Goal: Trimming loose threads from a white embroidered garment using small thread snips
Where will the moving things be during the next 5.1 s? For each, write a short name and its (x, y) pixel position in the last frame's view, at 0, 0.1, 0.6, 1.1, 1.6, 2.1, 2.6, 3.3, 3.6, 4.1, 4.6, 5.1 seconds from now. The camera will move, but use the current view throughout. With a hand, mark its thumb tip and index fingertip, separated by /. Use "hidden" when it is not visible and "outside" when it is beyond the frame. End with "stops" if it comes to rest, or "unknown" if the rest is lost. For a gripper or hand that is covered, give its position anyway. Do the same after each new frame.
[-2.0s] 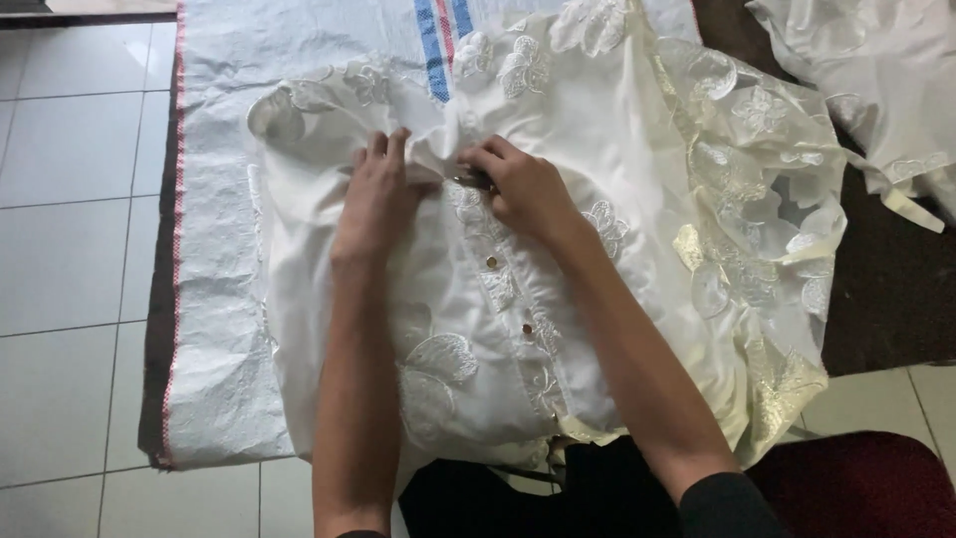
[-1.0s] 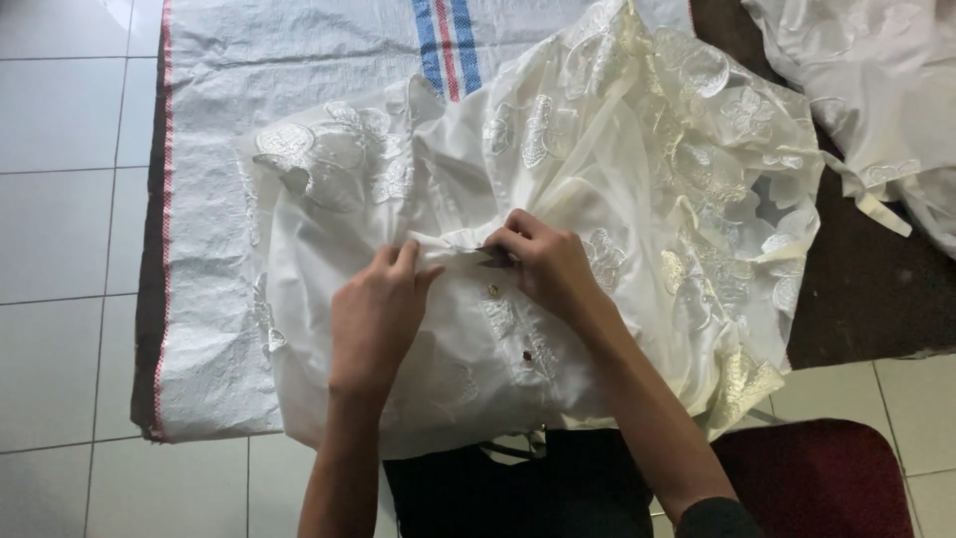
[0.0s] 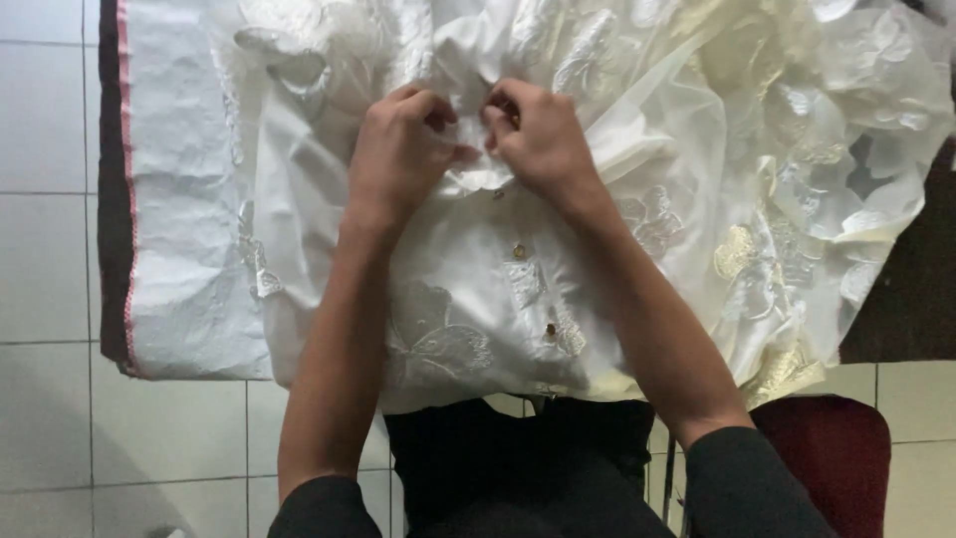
white embroidered garment with gold buttons: (575, 179) (567, 181) (587, 185) (586, 181) (588, 179) (591, 176) (589, 180) (599, 181) (597, 188) stops
small thread snips: (505, 109) (512, 104) (523, 103) (527, 102) (531, 111) (516, 121) (502, 119) (525, 126) (523, 129) (502, 137) (488, 129) (512, 103)
left hand: (477, 157)/(454, 123) (474, 147)/(458, 124) (467, 111)/(460, 107) (481, 95)/(468, 92) (496, 108)/(488, 107) (480, 89)/(469, 93) (479, 93)/(469, 102) (477, 130)/(478, 129) (478, 122)/(476, 120) (470, 111)/(459, 113) (470, 108)/(456, 110) (424, 79)/(423, 80)
right hand: (485, 115)/(483, 120) (491, 113)/(487, 120) (507, 114)/(497, 124) (508, 112)/(506, 124) (520, 128)/(519, 133) (499, 142)/(511, 126) (486, 123)/(504, 129) (503, 145)/(529, 139) (500, 149)/(527, 141) (495, 159)/(514, 144) (488, 149)/(506, 144) (499, 117)/(520, 127)

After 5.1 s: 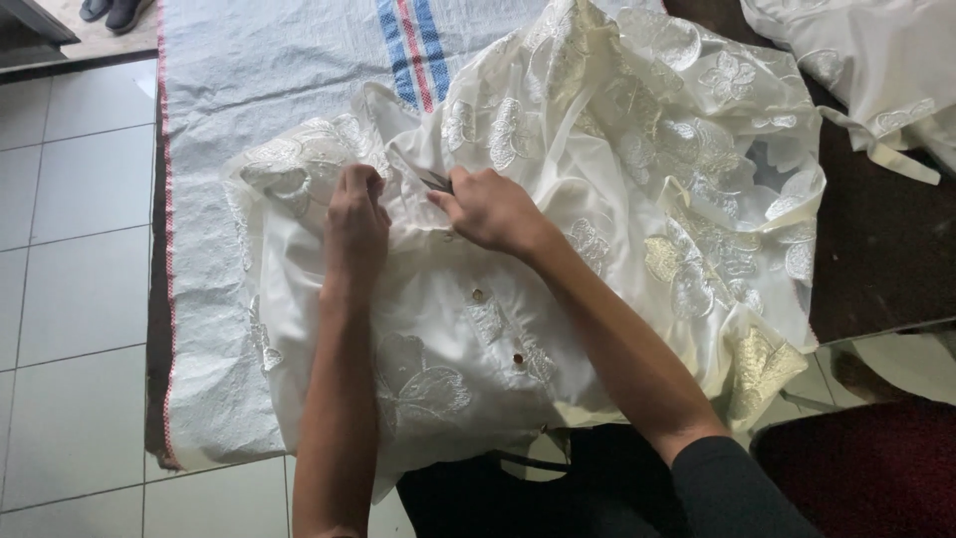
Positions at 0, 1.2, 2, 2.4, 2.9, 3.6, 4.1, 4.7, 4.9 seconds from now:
white embroidered garment with gold buttons: (530, 236) (521, 269) (528, 286) (528, 293) (527, 288) (537, 283) (529, 274) (506, 270) (506, 268)
small thread snips: (441, 184) (456, 223) (453, 296) (438, 305) (463, 271) (509, 271) (511, 273) (486, 298) (473, 291)
left hand: (375, 183)/(376, 184) (411, 205)/(402, 207) (418, 277)/(403, 288) (414, 280)/(400, 285) (394, 275)/(380, 279) (329, 244)/(267, 210) (467, 282)/(461, 285) (443, 273)/(442, 273) (429, 271)/(428, 255)
right hand: (430, 195)/(456, 200) (443, 241)/(446, 215) (449, 316)/(462, 293) (431, 322)/(444, 301) (451, 290)/(463, 279) (497, 276)/(486, 287) (502, 274)/(493, 287) (469, 311)/(486, 298) (459, 305)/(480, 296)

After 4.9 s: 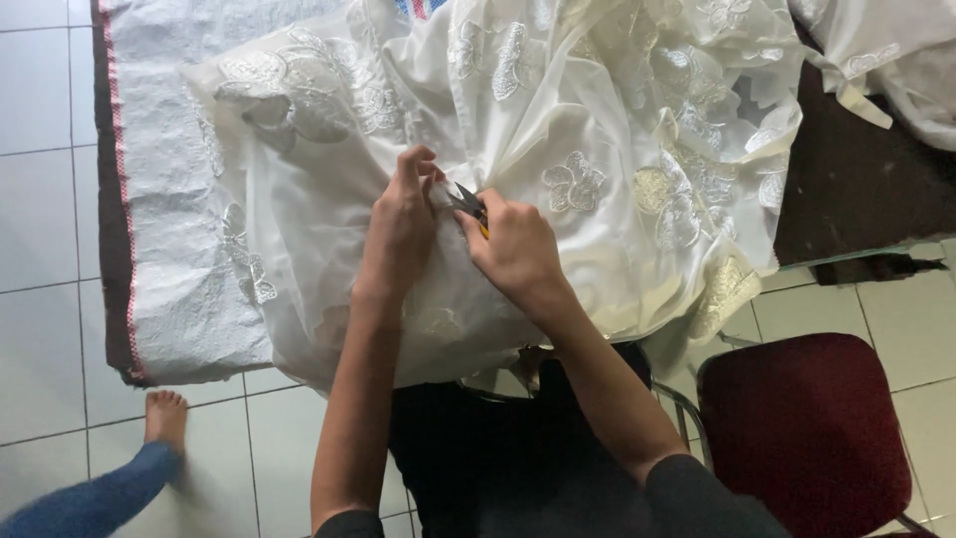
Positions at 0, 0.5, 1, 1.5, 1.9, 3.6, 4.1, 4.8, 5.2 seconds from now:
white embroidered garment with gold buttons: (508, 179) (506, 180) (521, 182) (550, 180) (575, 187) (692, 138) (603, 217) (622, 250) (617, 243)
small thread snips: (471, 205) (470, 200) (508, 186) (566, 193) (592, 197) hidden (602, 330) (789, 199) (787, 229)
left hand: (429, 177)/(430, 158) (429, 179)/(427, 154) (433, 178)/(437, 158) (464, 20)/(449, 41) outside outside outside (667, 220)/(658, 218) (683, 245)/(676, 160)
right hand: (457, 218)/(477, 212) (459, 208)/(476, 210) (492, 188)/(499, 202) (549, 201)/(565, 196) (573, 195)/(575, 202) unknown

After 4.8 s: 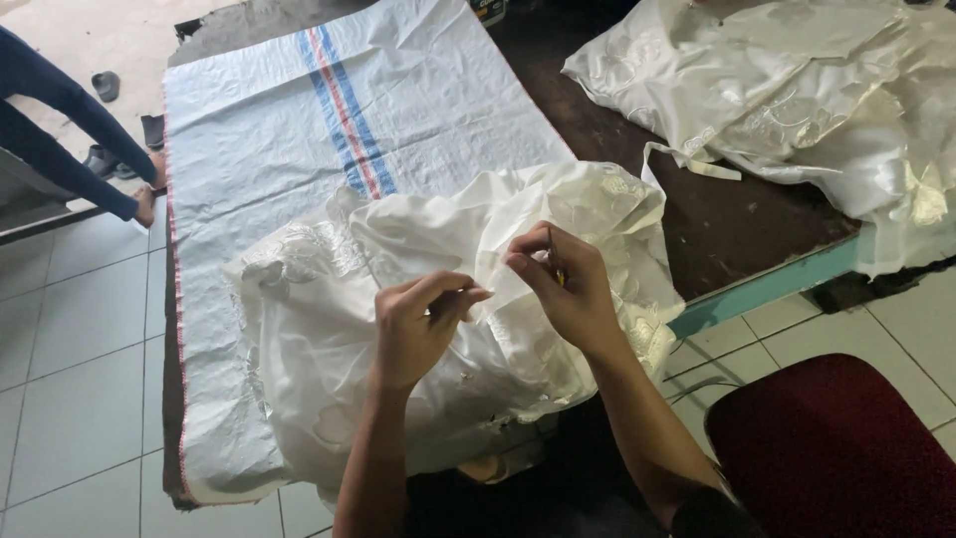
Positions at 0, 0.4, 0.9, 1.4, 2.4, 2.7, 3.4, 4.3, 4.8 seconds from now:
small thread snips: (551, 262) (561, 278) (577, 308) (621, 287) (603, 322) (615, 342) (583, 285) (370, 272) (373, 309)
left hand: (488, 290)/(480, 290) (468, 301)/(444, 260) (524, 302)/(527, 295) (532, 303)/(533, 298) (546, 322)/(559, 318) (540, 338)/(544, 326) (304, 193)/(304, 195) (334, 294)/(313, 275) (325, 319)/(331, 323)
right hand: (508, 253)/(506, 255) (517, 272)/(514, 274) (517, 299)/(517, 289) (561, 278)/(576, 283) (597, 333)/(592, 335) (559, 336)/(558, 331) (551, 275)/(532, 251) (333, 282)/(336, 271) (352, 320)/(364, 295)

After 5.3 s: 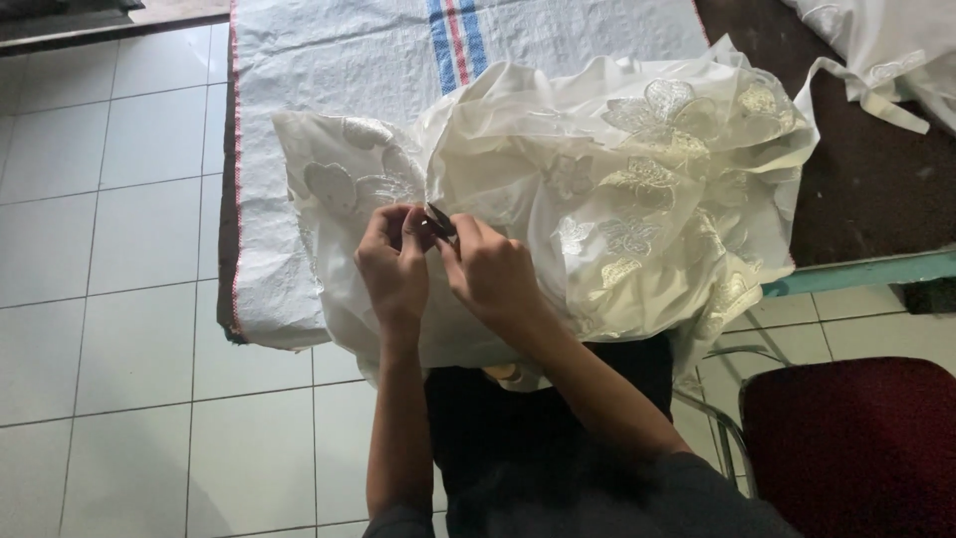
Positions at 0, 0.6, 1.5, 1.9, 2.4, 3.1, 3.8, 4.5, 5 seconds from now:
white embroidered garment with gold buttons: (545, 217) (549, 223) (531, 223) (520, 236) (534, 227) (511, 234) (515, 238) stops
small thread snips: (441, 223) (475, 200) (244, 112) (377, 343) (403, 343) (447, 282) (443, 283) (456, 267) (446, 263)
left hand: (415, 206)/(418, 210) (416, 213)/(426, 216) (80, 402)/outside (358, 193)/(313, 162) (315, 174)/(286, 181) (422, 336)/(424, 344) (390, 276)/(363, 270) (363, 300)/(373, 286) (399, 311)/(392, 311)
right hand: (441, 245)/(449, 228) (455, 215)/(473, 203) (269, 118)/(260, 109) (374, 339)/(360, 333) (408, 339)/(382, 323) (407, 294)/(417, 258) (415, 286)/(412, 270) (419, 278)/(422, 264) (407, 278)/(413, 264)

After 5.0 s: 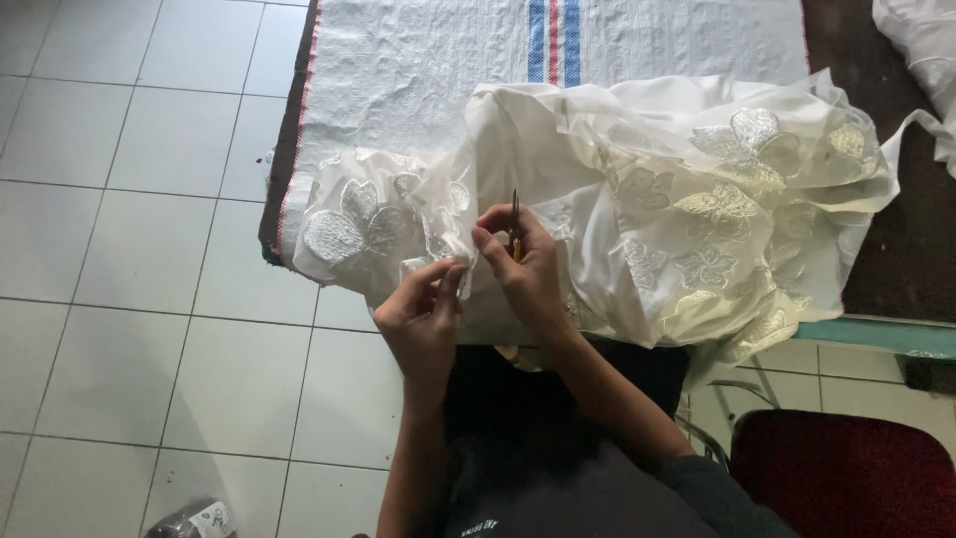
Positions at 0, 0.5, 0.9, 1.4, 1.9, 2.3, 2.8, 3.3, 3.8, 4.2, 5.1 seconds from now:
white embroidered garment with gold buttons: (590, 221) (589, 217) (588, 219) (590, 216) (588, 222) (590, 220) (588, 222) (593, 217) (592, 216) (591, 217) (629, 219)
small thread snips: (515, 227) (465, 274) (452, 274) (498, 267) (468, 296) (456, 279) (521, 266) (487, 289) (454, 287) (506, 283) (625, 145)
left hand: (461, 264)/(456, 262) (420, 271)/(425, 271) (427, 275)/(430, 274) (438, 282)/(431, 262) (432, 281)/(433, 276) (436, 287)/(433, 280) (477, 281)/(439, 264) (446, 283)/(441, 280) (440, 289)/(435, 289) (344, 289)/(287, 285) (363, 194)/(374, 182)
right hand: (474, 233)/(481, 221) (467, 294)/(475, 274) (457, 287)/(461, 275) (485, 278)/(506, 270) (469, 313)/(483, 295) (461, 291)/(469, 282) (505, 277)/(524, 270) (476, 300)/(491, 287) (459, 300)/(464, 293) (496, 294)/(509, 286) (601, 149)/(641, 105)

